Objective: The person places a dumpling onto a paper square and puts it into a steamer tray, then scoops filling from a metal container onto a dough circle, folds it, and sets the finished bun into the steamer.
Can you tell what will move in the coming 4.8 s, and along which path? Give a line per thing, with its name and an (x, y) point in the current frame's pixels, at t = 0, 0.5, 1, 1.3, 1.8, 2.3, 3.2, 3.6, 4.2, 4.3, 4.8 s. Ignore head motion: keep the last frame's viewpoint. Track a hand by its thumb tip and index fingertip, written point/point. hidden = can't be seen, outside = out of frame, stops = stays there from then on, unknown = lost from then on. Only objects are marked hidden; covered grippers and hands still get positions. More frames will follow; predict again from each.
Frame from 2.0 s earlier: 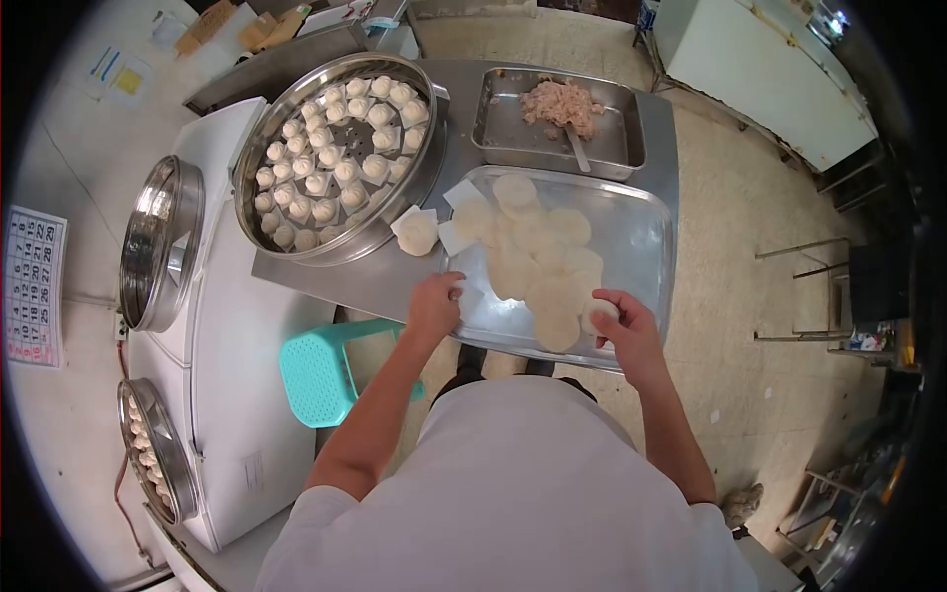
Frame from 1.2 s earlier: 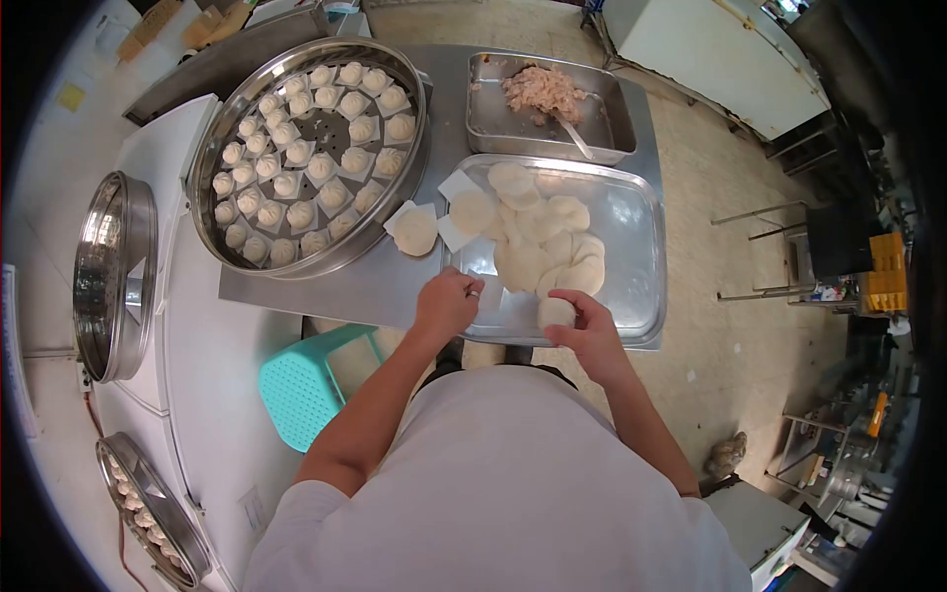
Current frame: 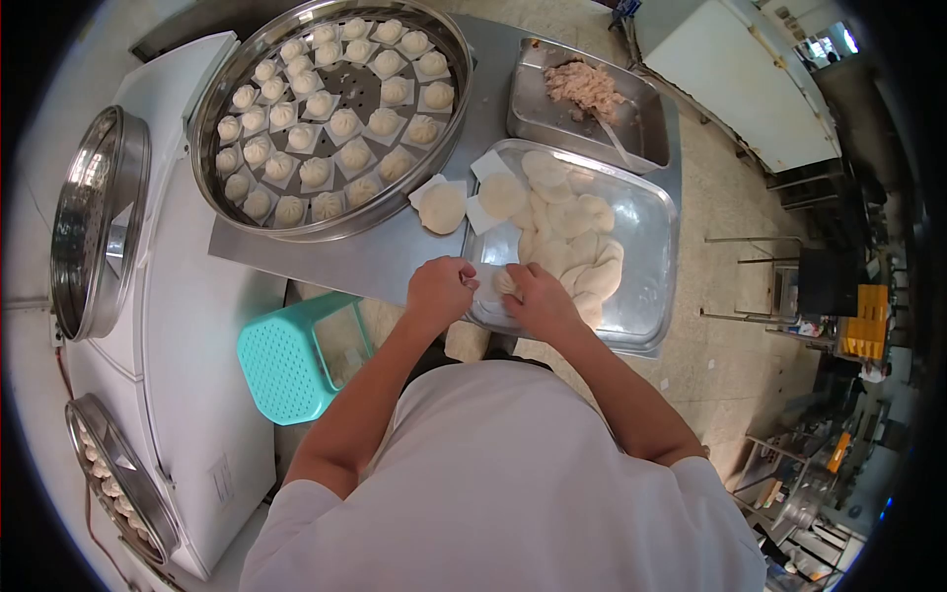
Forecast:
pleated white dumpling: (505, 281) (506, 282) (506, 282) (506, 282) (499, 278) (512, 276) (344, 75) (354, 92) stops
white paper square: (490, 287) (504, 283) (504, 283) (504, 283) (493, 277) (502, 282) (340, 81) (351, 98) (359, 93) stops
white paper square: hidden (447, 257) (481, 188) (480, 215) (480, 215) hidden hidden hidden hidden hidden hidden
flat dough circle: hidden (566, 257) (534, 219) (499, 216) stops
left hand: (474, 283)/(470, 276) (443, 260)/(435, 246) (492, 219)/(493, 196) (463, 251)/(458, 226) (464, 289)/(458, 269) (465, 267)/(483, 271) (246, 129)/(260, 125) (269, 157)/(267, 142) (281, 134)/(282, 124) (295, 121)/(296, 110) (550, 245)/(549, 236)
right hand: (509, 300)/(511, 270) (548, 276)/(555, 257) (540, 229)/(550, 216) (545, 248)/(549, 225) (506, 298)/(502, 280) (517, 295)/(518, 265) (340, 79)/(335, 64) (352, 91)/(342, 81) (484, 93)/(492, 97) (531, 118)/(539, 127) (610, 301)/(614, 296)

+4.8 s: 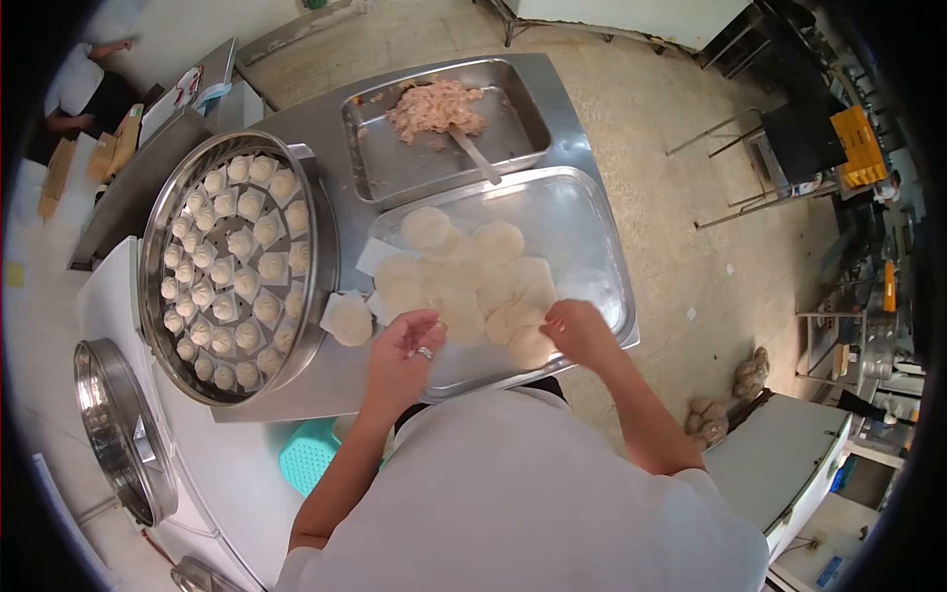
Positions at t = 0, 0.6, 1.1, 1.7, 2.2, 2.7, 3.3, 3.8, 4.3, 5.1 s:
round dough wrapper for a bun: (530, 345) (517, 354) (459, 337) (439, 333) (441, 304) (438, 303) (427, 295) (415, 273) (405, 280) (395, 281)
flat metal filling spatula: (475, 154) (475, 154) (475, 154) (475, 154) (476, 156) (489, 112) (516, 109) (491, 116) (449, 135) (429, 188)
rectangular metal container of filling: (445, 129) (445, 129) (445, 129) (445, 129) (445, 129) (445, 129) (439, 126) (412, 131) stops
left hand: (436, 330)/(435, 317) (500, 352)/(490, 332) (447, 331)/(452, 335) (429, 318)/(442, 323) (412, 283)/(432, 280) (420, 285)/(436, 283) (405, 276)/(422, 272) (400, 256)/(417, 252) (390, 263)/(407, 256) (375, 262)/(401, 257)
right hand: (545, 328)/(549, 318) (533, 358)/(532, 350) (473, 344)/(474, 345) (441, 326)/(440, 317) (494, 198)/(496, 179) (501, 107)/(502, 108) (504, 89)/(505, 87) (498, 113)/(481, 107) (474, 122)/(457, 120) (438, 160)/(424, 163)

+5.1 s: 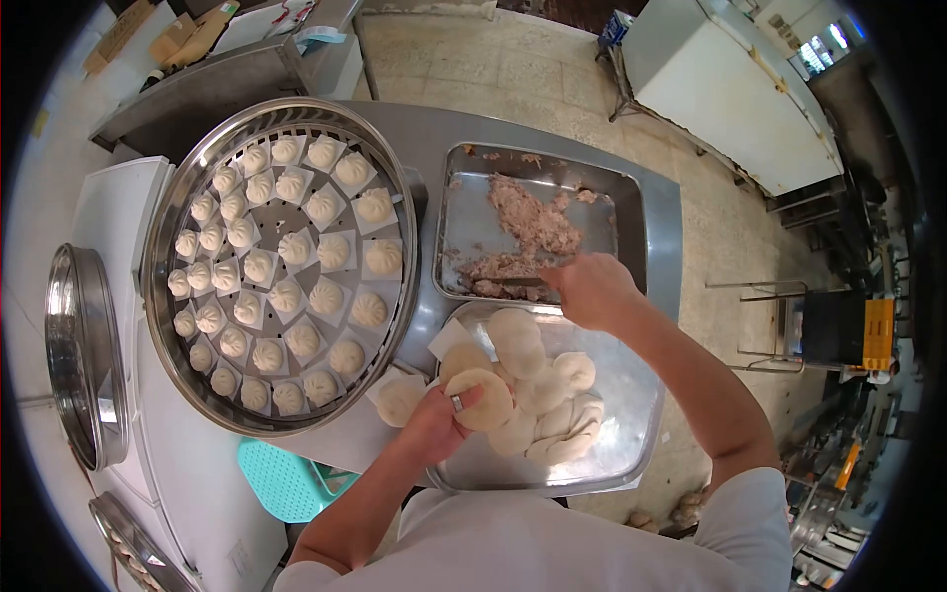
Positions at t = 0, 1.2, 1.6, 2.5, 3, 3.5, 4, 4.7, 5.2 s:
round dough wrapper for a bun: (479, 400) (453, 396) (462, 356) (490, 303) (483, 317) (465, 339) (467, 366) (574, 444) (571, 496)
flat metal filling spatula: (522, 281) (510, 288) (530, 302) (537, 315) (547, 332) (529, 350) (576, 285) (591, 312) (591, 312)
left hand: (476, 385)/(494, 378) (441, 375)/(471, 371) (431, 329)/(474, 329) (448, 272)/(488, 269) (444, 278)/(494, 287) (432, 293)/(479, 309) (467, 354)/(480, 334) (592, 449)/(587, 422) (580, 497)/(580, 475)
right hand: (572, 293)/(553, 283) (549, 300)/(544, 298) (560, 327)/(551, 311) (588, 373)/(577, 346) (597, 373)/(586, 350) (600, 370)/(580, 357) (606, 314)/(599, 305) (600, 445)/(588, 451) (605, 496)/(599, 492)

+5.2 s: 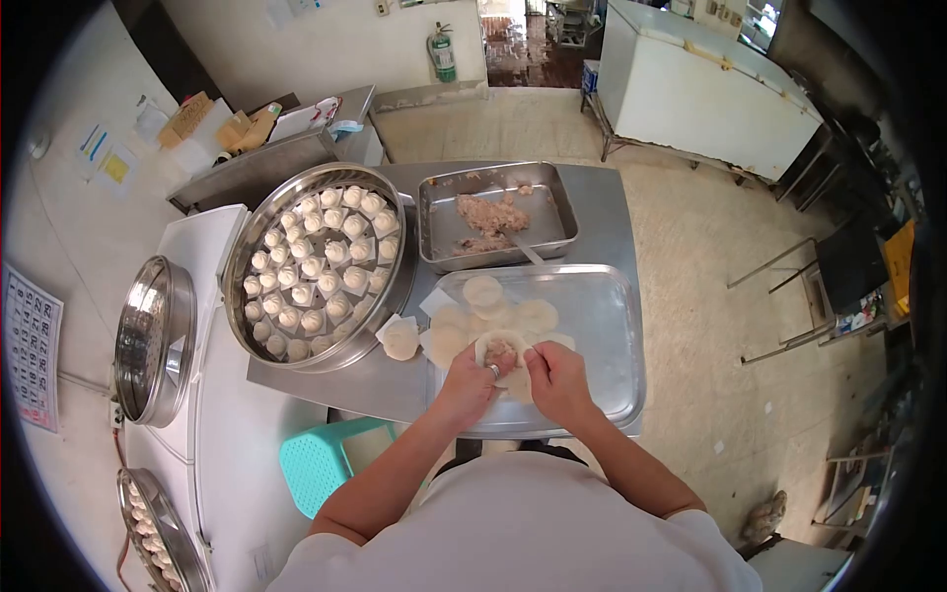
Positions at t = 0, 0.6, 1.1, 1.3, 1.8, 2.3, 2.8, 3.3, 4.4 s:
round dough wrapper for a bun: (502, 357) (417, 402) (406, 403) (421, 408) (454, 405) (449, 394) (449, 402) (442, 407) (457, 406)
left hand: (511, 359)/(511, 342) (423, 405)/(433, 392) (404, 406)/(410, 393) (421, 396)/(428, 389) (462, 399)/(468, 392) (450, 382)/(461, 380) (453, 396)/(463, 392) (453, 406)/(458, 405) (460, 405)/(471, 401)
right hand: (529, 352)/(531, 357) (434, 404)/(439, 399) (422, 407)/(429, 405) (441, 408)/(445, 408) (475, 407)/(475, 402) (473, 400)/(475, 394) (468, 402)/(469, 392) (462, 404)/(461, 398) (473, 408)/(474, 402)

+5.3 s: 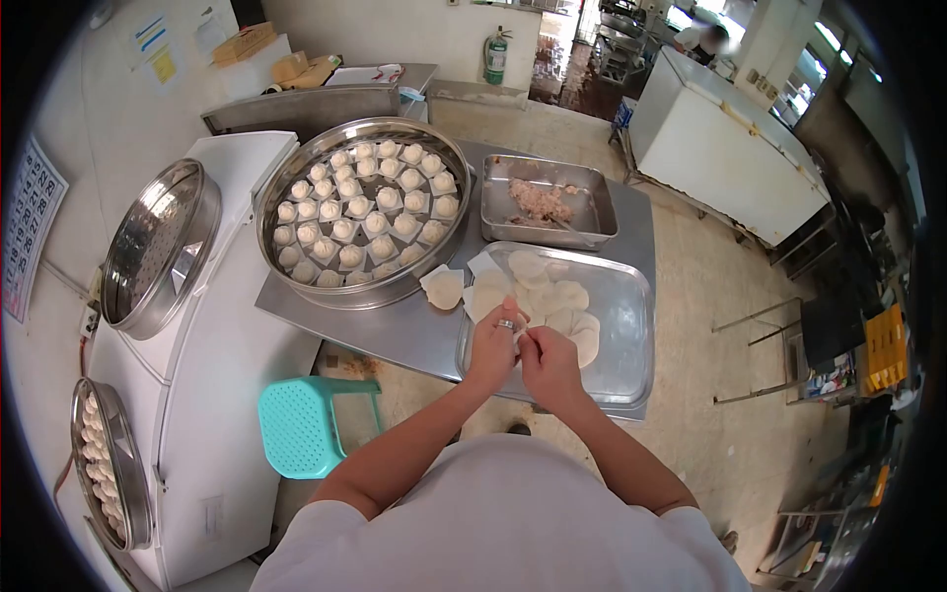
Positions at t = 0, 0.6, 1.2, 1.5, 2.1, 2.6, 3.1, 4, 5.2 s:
round dough wrapper for a bun: (518, 339) (518, 338) (515, 333) (511, 339) (505, 333) (500, 330) (498, 338) (511, 358) (453, 356)
left hand: (506, 302)/(526, 323) (497, 300)/(518, 325) (495, 296)/(517, 325) (487, 286)/(517, 330) (461, 271)/(514, 320) (446, 254)/(511, 312) (451, 264)/(512, 323) (480, 301)/(519, 348) (418, 300)/(468, 340)
right hand: (524, 339)/(524, 337) (530, 345)/(529, 336) (527, 335)/(529, 331) (528, 338)/(530, 336) (531, 336)/(527, 331) (537, 338)/(525, 327) (526, 345)/(513, 332) (530, 360)/(523, 353) (474, 351)/(459, 336)

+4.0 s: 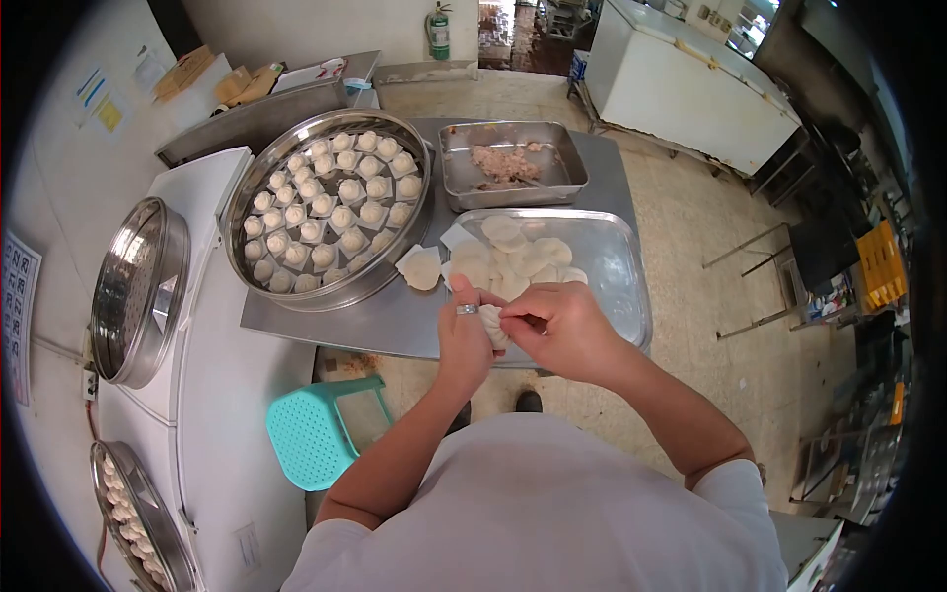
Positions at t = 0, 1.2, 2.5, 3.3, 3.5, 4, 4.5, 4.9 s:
round dough wrapper for a bun: (494, 326) (436, 334) (468, 331) (535, 257) (539, 261) (544, 271) (553, 284) (554, 285)
left hand: (451, 272)/(503, 314) (389, 285)/(449, 316) (435, 273)/(491, 299) (513, 251)/(538, 269) (518, 265)/(517, 277) (467, 220)/(446, 216) (461, 230)/(454, 226) (457, 221)/(455, 218)
right hand: (515, 325)/(505, 318) (453, 326)/(435, 313) (466, 342)/(461, 313) (540, 245)/(520, 243) (542, 252)/(524, 251) (547, 262)/(531, 262) (556, 277)/(544, 275) (556, 276)/(545, 276)

